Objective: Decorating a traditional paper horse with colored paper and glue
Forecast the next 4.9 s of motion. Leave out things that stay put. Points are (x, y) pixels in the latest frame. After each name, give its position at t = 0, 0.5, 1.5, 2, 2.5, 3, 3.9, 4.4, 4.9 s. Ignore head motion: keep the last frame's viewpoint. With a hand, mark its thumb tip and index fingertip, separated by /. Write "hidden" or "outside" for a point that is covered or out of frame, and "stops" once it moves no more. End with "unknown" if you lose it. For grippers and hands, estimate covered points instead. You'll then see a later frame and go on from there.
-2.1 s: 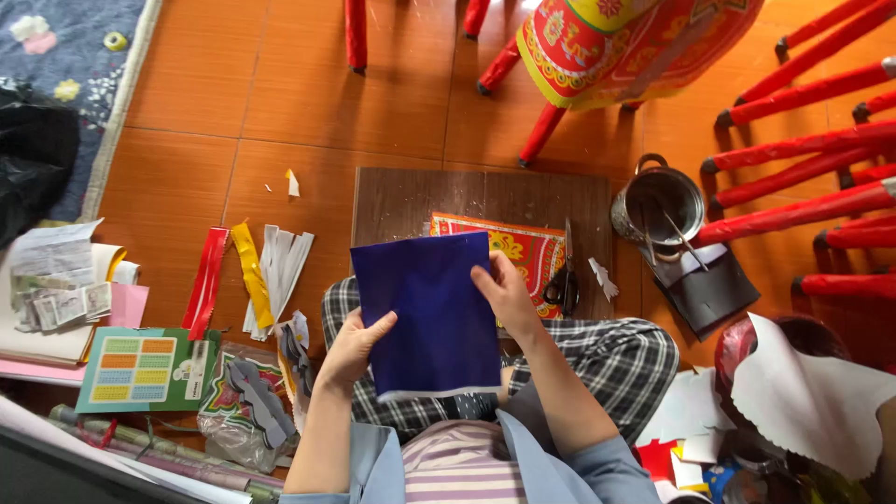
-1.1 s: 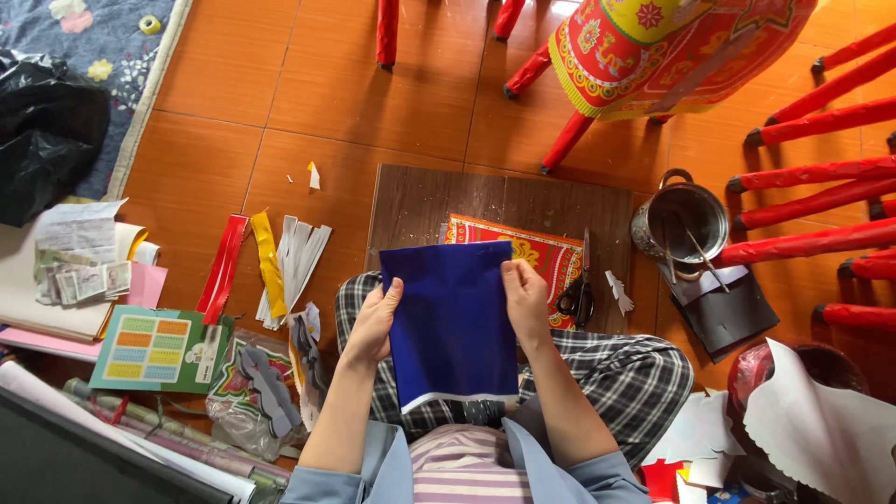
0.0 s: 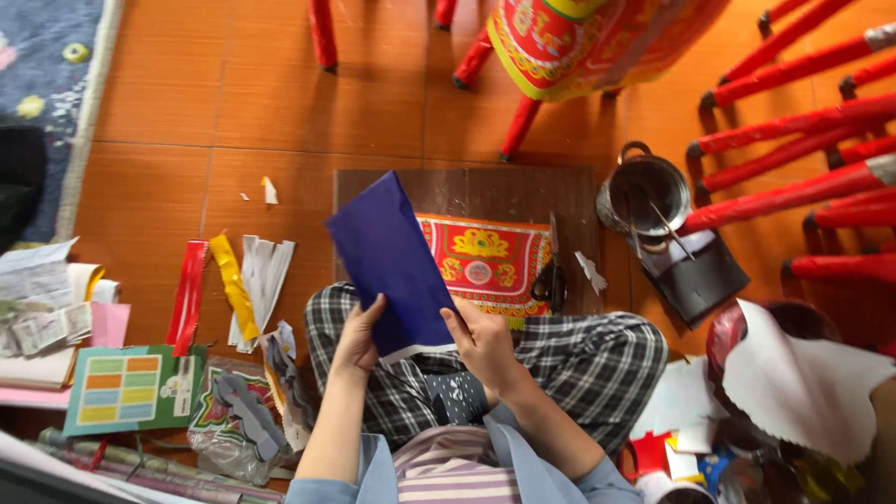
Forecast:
folded blue glossy paper: (395, 266) (385, 261) (274, 250) (229, 256) (221, 269) (194, 278) (278, 274) (267, 270) (256, 285)
black-handled scissors: (552, 272) (552, 272) (550, 249) (553, 259) (473, 301) (387, 389) (414, 276) (427, 295) (427, 295)
left hand: (388, 294)/(385, 287) (365, 282)/(364, 275) (295, 289)/(286, 285) (256, 305)/(255, 279) (240, 325)/(236, 301) (214, 346)/(210, 318) (269, 315)/(266, 313) (292, 326)/(281, 316) (293, 342)/(278, 320)
right hand: (446, 314)/(440, 307) (401, 341)/(389, 325) (530, 288)/(548, 254) (540, 283)/(563, 258) (472, 336)/(483, 283) (401, 417)/(392, 350) (421, 275)/(415, 267) (382, 312)/(383, 278) (375, 323)/(367, 306)

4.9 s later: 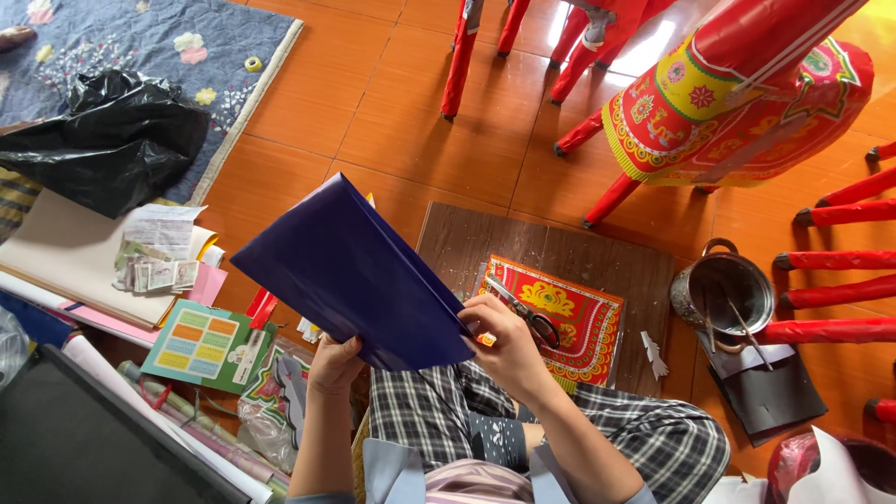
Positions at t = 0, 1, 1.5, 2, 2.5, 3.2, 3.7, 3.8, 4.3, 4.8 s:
folded blue glossy paper: (357, 277) (392, 296) (406, 300) (338, 246) (348, 251) (342, 247) (340, 254) (349, 256) stops
black-handled scissors: (525, 314) (525, 314) (525, 314) (510, 309) (511, 329) (479, 353) (430, 386) (430, 378) (440, 367) (427, 372)
left hand: (363, 337)/(357, 315) (316, 291)/(327, 272) (322, 276)/(337, 262) (347, 311)/(337, 299) (346, 304)/(343, 301) (340, 310)/(331, 292) (334, 313)/(333, 295) (339, 316)/(341, 301) stops
right hand: (455, 336)/(453, 319) (473, 323)/(467, 320) (478, 326)/(475, 328) (525, 334)/(525, 322) (523, 357)/(522, 319) (491, 366)/(489, 351) (450, 413)/(452, 360) (448, 403)/(449, 356) (452, 398)/(451, 348) (443, 402)/(446, 363)

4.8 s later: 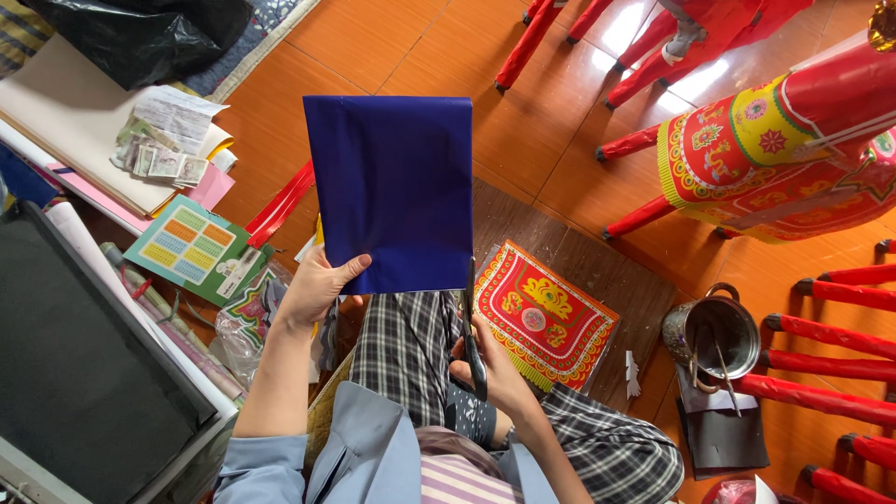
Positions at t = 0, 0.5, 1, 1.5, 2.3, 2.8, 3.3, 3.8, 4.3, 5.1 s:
folded blue glossy paper: (392, 193) (395, 192) (411, 208) (429, 230) (436, 250) (339, 241) (303, 223) (270, 184) (350, 175) (406, 182)
black-handled scissors: (470, 330) (471, 329) (475, 323) (487, 317) (492, 301) (414, 245) (368, 214) (403, 225) (438, 314) (465, 317)
left hand: (371, 255)/(375, 241) (375, 255)/(381, 245) (379, 265)/(383, 257) (392, 277)/(394, 256) (405, 293)/(391, 297) (315, 295)/(305, 304) (291, 263)/(285, 268) (276, 239)/(269, 231) (346, 236)/(342, 240) (389, 244)/(395, 233)
right hand: (448, 364)/(456, 329) (450, 352)/(456, 316) (458, 348)/(461, 324) (467, 334)/(464, 310) (467, 314)/(479, 290) (389, 262)/(399, 233) (339, 225)/(354, 209) (383, 253)/(394, 222) (418, 342)/(433, 294) (444, 346)/(461, 307)

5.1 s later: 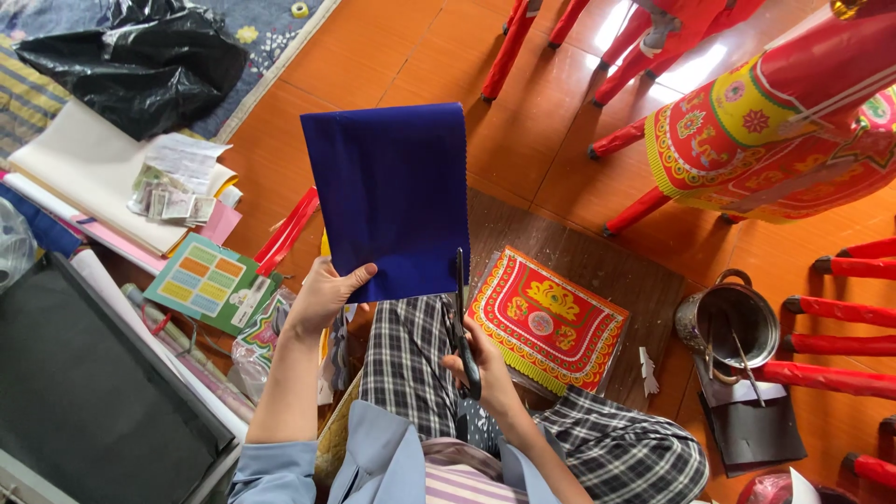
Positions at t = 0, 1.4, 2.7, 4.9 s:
folded blue glossy paper: (388, 202) (476, 272) (482, 268) hidden
black-handled scissors: (463, 328) (511, 319) (527, 276) (657, 344)
thin blue paper strip: hidden hidden (544, 243) (617, 367)
left hand: (377, 262)/(383, 251) (437, 314)/(437, 310) (461, 296)/(451, 291) (349, 265)/(360, 253)
right hand: (443, 358)/(460, 318) (484, 339)/(500, 306) (503, 283)/(518, 269) (648, 381)/(645, 379)

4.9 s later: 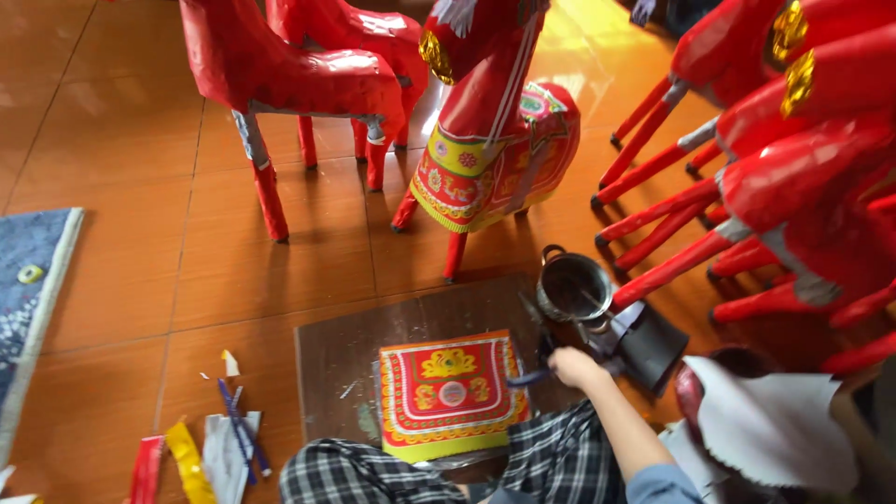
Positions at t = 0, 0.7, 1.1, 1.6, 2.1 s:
decorated red paper horse: (490, 147) (490, 147) (485, 134) (385, 196) (403, 259)
left hand: (230, 490)/(236, 467) (302, 440)/(308, 439) (314, 442)/(318, 437) stops
right hand: (555, 371)/(553, 371) (448, 238)/(461, 230) (412, 231)/(432, 224) (390, 316)/(391, 299) (450, 378)/(442, 354)

